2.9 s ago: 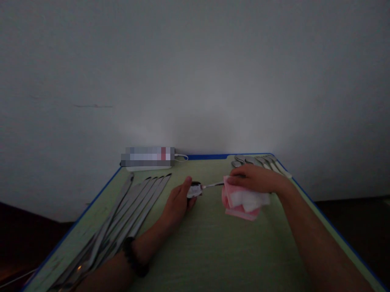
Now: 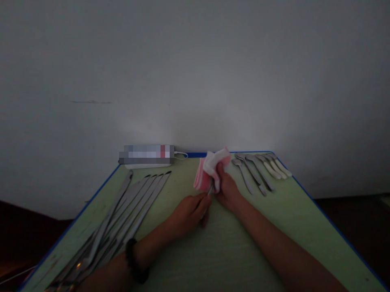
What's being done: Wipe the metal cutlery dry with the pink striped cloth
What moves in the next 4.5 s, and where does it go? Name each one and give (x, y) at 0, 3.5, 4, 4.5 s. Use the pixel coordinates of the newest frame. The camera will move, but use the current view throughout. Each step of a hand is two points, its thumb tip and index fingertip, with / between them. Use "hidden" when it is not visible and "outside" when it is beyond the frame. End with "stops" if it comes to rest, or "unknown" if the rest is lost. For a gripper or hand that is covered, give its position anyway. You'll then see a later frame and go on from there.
pink and white striped cloth: (211, 170) hidden (208, 171) (220, 171)
metal spoon: (209, 193) (216, 187) (215, 189) (213, 192)
left hand: (211, 199)/(207, 217) (213, 204)/(210, 214) (208, 195)/(208, 206) (214, 208)/(210, 217)

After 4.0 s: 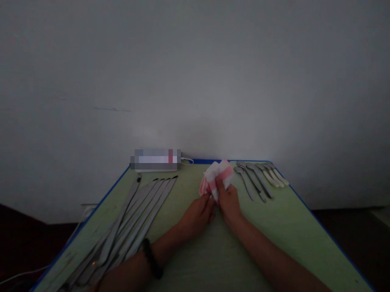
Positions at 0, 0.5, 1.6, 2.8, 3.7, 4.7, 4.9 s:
pink and white striped cloth: (216, 177) (225, 177) (223, 200) (216, 208) hidden (212, 205) (206, 206)
metal spoon: (221, 194) (220, 196) (235, 174) (246, 179) (245, 182) stops
left hand: (215, 199)/(215, 209) (221, 211)/(217, 220) (220, 191)/(219, 208) (227, 185)/(228, 181) unknown
right hand: (218, 180)/(215, 192) (230, 174)/(226, 181) (233, 179)/(225, 178) (248, 175)/(249, 180) (244, 178)/(244, 181) (212, 188)/(213, 191) (203, 190)/(205, 193)

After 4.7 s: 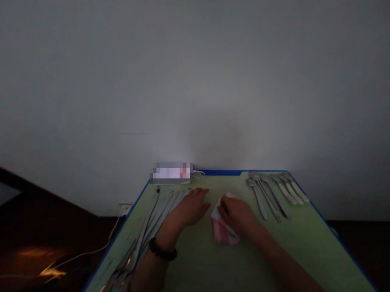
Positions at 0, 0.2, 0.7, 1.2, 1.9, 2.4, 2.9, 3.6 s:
pink and white striped cloth: (223, 222) (218, 221) (212, 211) (215, 211) (224, 214) (225, 210) (235, 198) (235, 194)
metal table knife: (147, 221) (147, 221) (151, 211) (155, 210) (202, 202) (207, 206) (227, 199) hidden
left hand: (208, 206)/(209, 193) (184, 208)/(184, 203) (154, 209)/(151, 204) (151, 215)/(149, 220) (208, 209)/(204, 201) (200, 222)/(199, 221) (223, 214)/(225, 222) unknown
right hand: (222, 204)/(224, 206) (214, 205)/(216, 208) (212, 195)/(215, 198) (213, 196)/(216, 199) (225, 205)/(230, 205) (236, 202)/(235, 199) (250, 192)/(245, 186) (252, 188)/(241, 183)

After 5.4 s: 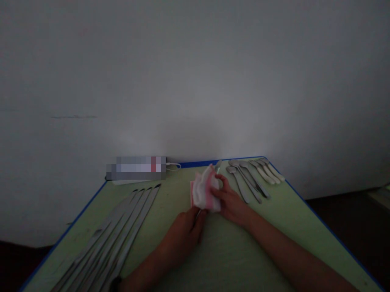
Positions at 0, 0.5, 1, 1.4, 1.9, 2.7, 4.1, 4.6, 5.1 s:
pink and white striped cloth: (206, 190) (205, 186) (216, 187) (207, 185) (221, 176) (208, 187) stops
metal table knife: (202, 207) (206, 198) (208, 199) (208, 205) (213, 208) (208, 207) (209, 208) (208, 207) (206, 208)
left hand: (206, 212)/(206, 222) (206, 212)/(208, 221) (208, 212)/(211, 221) (210, 216)/(210, 228) (211, 227)/(206, 241) (210, 217)/(212, 224) (211, 221)/(207, 236) (209, 214)/(208, 211) (205, 207)/(203, 218)
right hand: (214, 188)/(215, 178) (215, 186)/(209, 183) (222, 180)/(215, 180) (212, 186)/(209, 185) (225, 173)/(224, 174) (217, 198)/(215, 187) (213, 184)/(207, 184) stops

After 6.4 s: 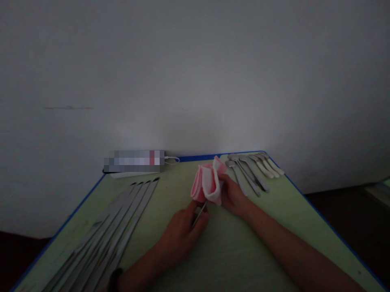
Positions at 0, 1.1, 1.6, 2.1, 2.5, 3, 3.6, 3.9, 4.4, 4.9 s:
pink and white striped cloth: (208, 182) (209, 180) (206, 181) (216, 172) (211, 176) (207, 177) (208, 175) (207, 177) (205, 179) (205, 180)
left hand: (208, 214)/(209, 211) (209, 224)/(210, 224) (209, 214)/(206, 223) (214, 241)/(217, 221) (218, 238)/(208, 231) (212, 218)/(206, 228) (213, 218)/(207, 227) (213, 219)/(207, 228) (214, 223)/(207, 227) (215, 224)/(207, 227)
right hand: (215, 175)/(210, 176) (216, 172)/(210, 175) (211, 179)/(207, 178) (221, 170)/(218, 169) (215, 173)/(213, 175) (219, 174)/(212, 172) (216, 174)/(215, 175) (214, 178)/(213, 173) (215, 174)/(211, 174) (213, 175)/(211, 176)

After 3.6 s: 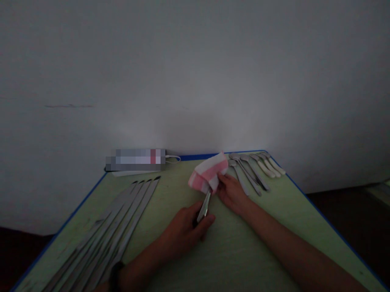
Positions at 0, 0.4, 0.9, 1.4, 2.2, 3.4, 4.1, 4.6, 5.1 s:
pink and white striped cloth: (208, 174) (208, 176) (206, 178) (206, 178) hidden (217, 176) (210, 177) (209, 178) (207, 174)
metal table knife: (209, 195) (209, 194) (208, 194) (209, 195) (208, 197) (216, 200) (214, 199) (212, 197) (207, 191)
left hand: (214, 216)/(208, 225) (214, 217)/(207, 226) (215, 221)/(208, 226) (215, 223)/(208, 225) (213, 218)/(207, 226) (213, 232)/(205, 240) (214, 234)/(206, 241) (212, 220)/(209, 228) (212, 206)/(208, 221)

